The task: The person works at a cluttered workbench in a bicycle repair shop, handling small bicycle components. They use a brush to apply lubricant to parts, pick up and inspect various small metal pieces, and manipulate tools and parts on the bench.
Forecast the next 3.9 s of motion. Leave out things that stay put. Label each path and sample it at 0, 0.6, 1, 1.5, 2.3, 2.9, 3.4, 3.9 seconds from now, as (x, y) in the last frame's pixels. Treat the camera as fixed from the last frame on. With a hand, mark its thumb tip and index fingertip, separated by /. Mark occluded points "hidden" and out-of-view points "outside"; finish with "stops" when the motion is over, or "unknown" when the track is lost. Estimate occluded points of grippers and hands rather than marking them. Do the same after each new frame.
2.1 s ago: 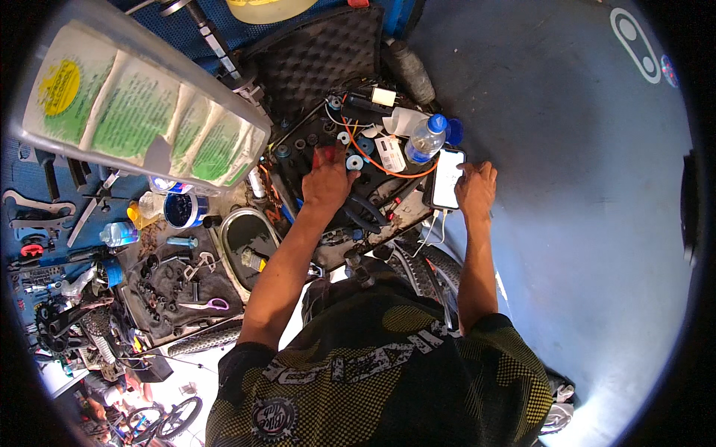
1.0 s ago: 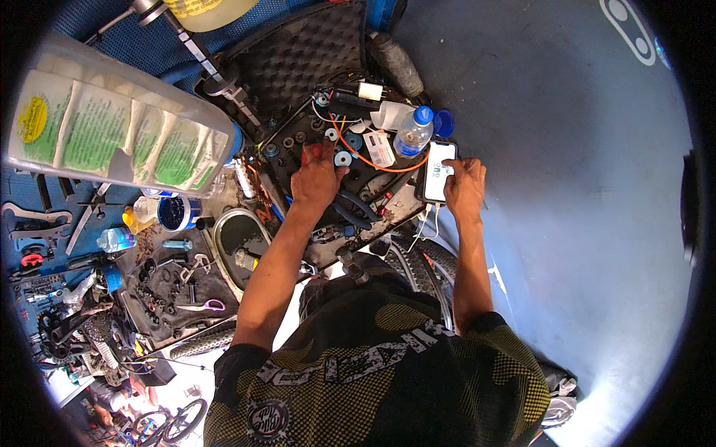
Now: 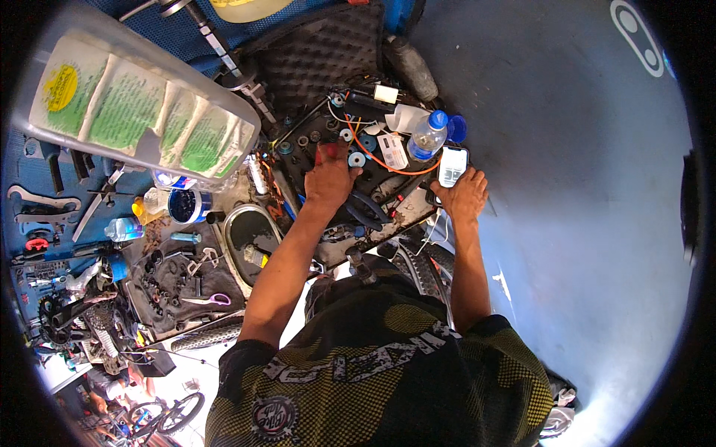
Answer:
black smartphone: (451, 174) (458, 170) (452, 170) (494, 219) (453, 168) (459, 174) stops
pliers with dark blue handles: (365, 209) (365, 209) (365, 209) (365, 209) (365, 209) (346, 188) (350, 188) (341, 167)
left hand: (358, 171)/(340, 137) (359, 171)/(341, 138) (358, 170)/(340, 139) (356, 172)/(340, 139) (355, 171)/(338, 138) (373, 225)/(375, 192) (342, 199)/(347, 174) (358, 186)/(365, 170)
right hand: (435, 186)/(468, 172) (445, 185)/(482, 154) (426, 194)/(472, 159) (482, 237)/(509, 211) (437, 196)/(470, 156) (419, 207)/(434, 183) (408, 221)/(406, 209) (377, 215)/(394, 196)

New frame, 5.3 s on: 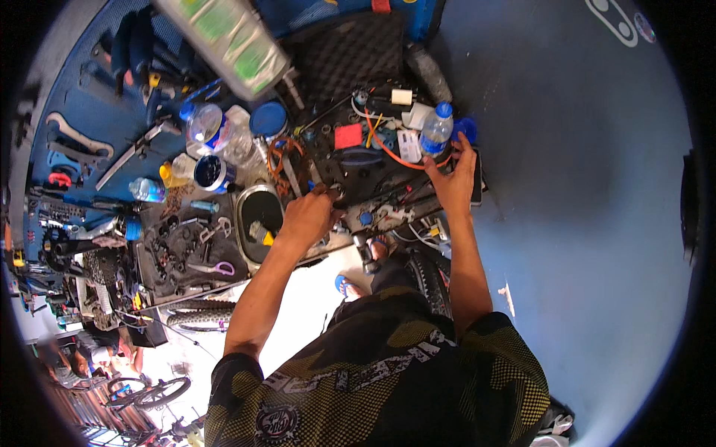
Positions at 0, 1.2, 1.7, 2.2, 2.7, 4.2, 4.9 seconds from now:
curled translucent white sheet: (417, 116) (417, 116) (417, 116) (417, 116) (417, 116) (403, 133) (400, 138)
left hand: (337, 214)/(334, 196) (372, 174)/(361, 148) (349, 183)/(336, 157) (351, 183)/(340, 158) (361, 182)/(353, 162) (389, 122)/(372, 95) (405, 122)/(383, 93)

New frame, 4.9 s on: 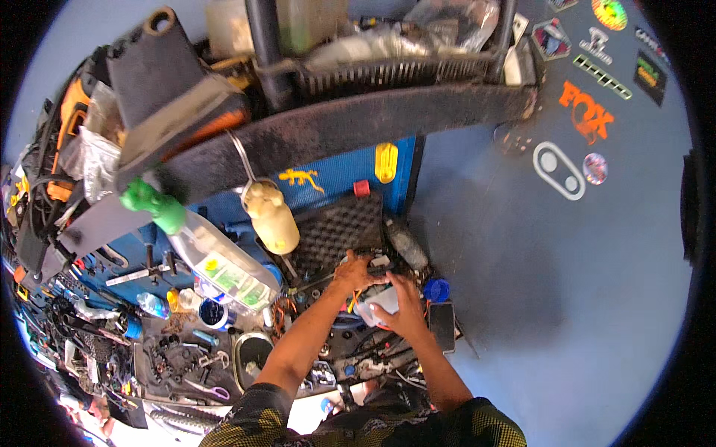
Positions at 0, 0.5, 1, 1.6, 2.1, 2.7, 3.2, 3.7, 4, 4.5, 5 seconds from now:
black cylindrical tool: (377, 270) (382, 278) (384, 265) (526, 60) (461, 38) (410, 30) hidden hidden hidden hidden hidden
white charger plug: (380, 260) (380, 260) (380, 260) (380, 260) (380, 260) (368, 261) (408, 47) hidden hidden hidden hidden
black disc with yellow sticker: hidden hidden hidden hidden (368, 281) (368, 281) (368, 281) (368, 281) (368, 281) (391, 276) (414, 234)
left hand: (387, 285)/(369, 256) (368, 288)/(363, 269) (357, 281)/(359, 257) (365, 306)/(346, 257) (327, 328)/(310, 296) (316, 338)/(304, 314) (322, 339)/(314, 316) (324, 342)/(319, 323) (330, 339)/(325, 323) (351, 339)/(347, 324) (385, 324)/(380, 295)
right hand: (373, 307)/(389, 274) (379, 311)/(398, 278) (393, 290)/(412, 264) (524, 54)/(573, 42) (447, 168)/(467, 154) (373, 272)/(368, 251) (424, 48)/(410, 22) (472, 65)/(453, 20) (391, 234)/(384, 222) (376, 268)/(376, 255) (425, 241)/(429, 247)

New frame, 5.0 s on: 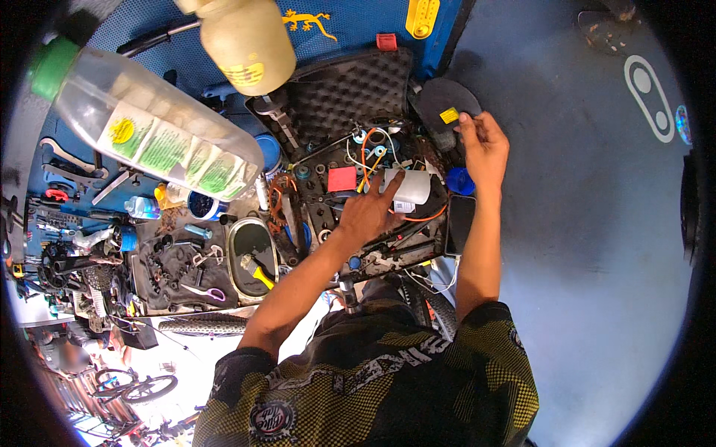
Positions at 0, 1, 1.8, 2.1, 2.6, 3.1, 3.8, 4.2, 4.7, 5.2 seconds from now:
curled translucent white sheet: (408, 187) (393, 135) (395, 140) (399, 118) (402, 128) (402, 128) (402, 128) (407, 126) (393, 160) (394, 145)
black disc with yellow sticker: (450, 106) (425, 190) (404, 199) (404, 199) hidden hidden hidden hidden hidden hidden
white printed card: (404, 206) (404, 206) (385, 164) (393, 171) (412, 188) (404, 191) stops
red square block: (342, 179) (342, 179) (342, 179) (342, 179) (342, 179) (342, 179) (342, 179) (331, 175) (335, 153) (344, 165)
left hand: (398, 210)/(395, 175) (371, 160)/(382, 141) (372, 211)/(370, 203) (371, 221)/(367, 213) (387, 189)/(387, 174) (364, 207)/(358, 195) (369, 230)/(364, 215) (363, 222)/(331, 189) (358, 190)/(345, 155) (372, 193)/(367, 172)
right hand: (460, 118)/(463, 126) (407, 167)/(411, 161) (390, 166)/(395, 160) (417, 131)/(420, 128) (411, 181)/(408, 175) (406, 174)/(394, 168) (378, 180)/(377, 170) (411, 153)/(414, 146) (429, 183)/(431, 183) (419, 161)/(416, 166)

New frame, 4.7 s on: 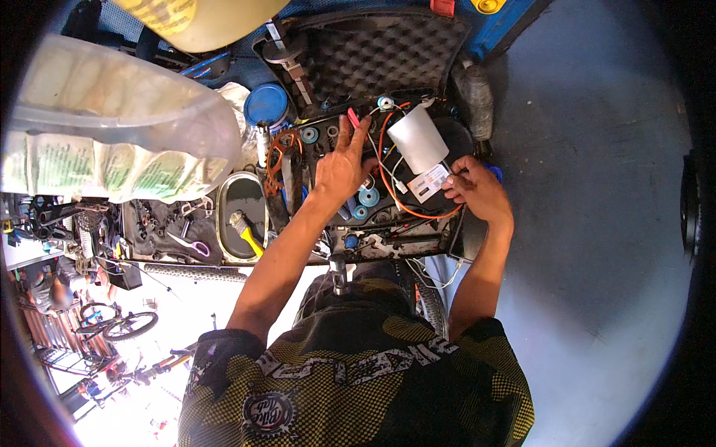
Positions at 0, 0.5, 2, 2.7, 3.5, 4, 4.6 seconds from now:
curled translucent white sheet: (417, 139) (423, 122) (425, 115) (436, 119) stops
red square block: (354, 118) (361, 134) (357, 113) stops
thin threaded metal rod: hidden (442, 146) (429, 155) (421, 152) (437, 159) (408, 174) (384, 159)
small blue metal bushing: hidden hidden hidden hidden hidden (357, 125) (352, 169)
left hand: (371, 162)/(364, 121) (386, 168)/(385, 144) (388, 151)/(391, 143) (378, 157)/(367, 153) (379, 154)/(376, 146) (357, 116)/(360, 125) (353, 182)/(355, 158)
right hand: (452, 173)/(453, 173) (446, 147)/(441, 151) (409, 150)/(414, 148) (404, 148)/(409, 147) (409, 151)/(410, 151) (416, 165)/(407, 144) (386, 180)/(392, 168)

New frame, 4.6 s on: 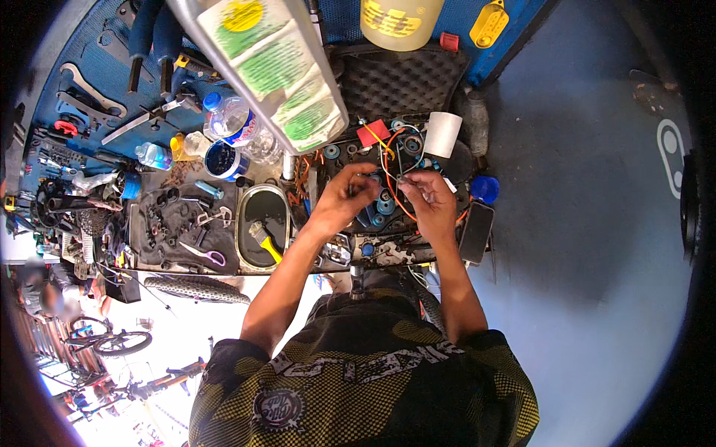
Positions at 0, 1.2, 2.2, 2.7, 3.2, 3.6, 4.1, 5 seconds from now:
thin threaded metal rod: (401, 170) (339, 224) (329, 230) (311, 232) (316, 237) (320, 241) (323, 244) (316, 246)
small blue metal bushing: (373, 179) (301, 227) (293, 232) (289, 235) (296, 234) (296, 234) (299, 238) (292, 240)
left hand: (374, 190)/(374, 170) (302, 239)/(294, 208) (299, 239)/(296, 211) (301, 241)/(294, 220) (305, 242)/(301, 232) (305, 242)/(304, 233) (307, 246)/(309, 235) (302, 247)/(306, 240)
right hand: (403, 188)/(407, 178) (342, 234)/(339, 217) (319, 241)/(330, 227) (328, 227)/(331, 229) (322, 249)/(326, 240) (322, 252)/(332, 242) (329, 256)/(329, 246) (330, 243)/(326, 264)

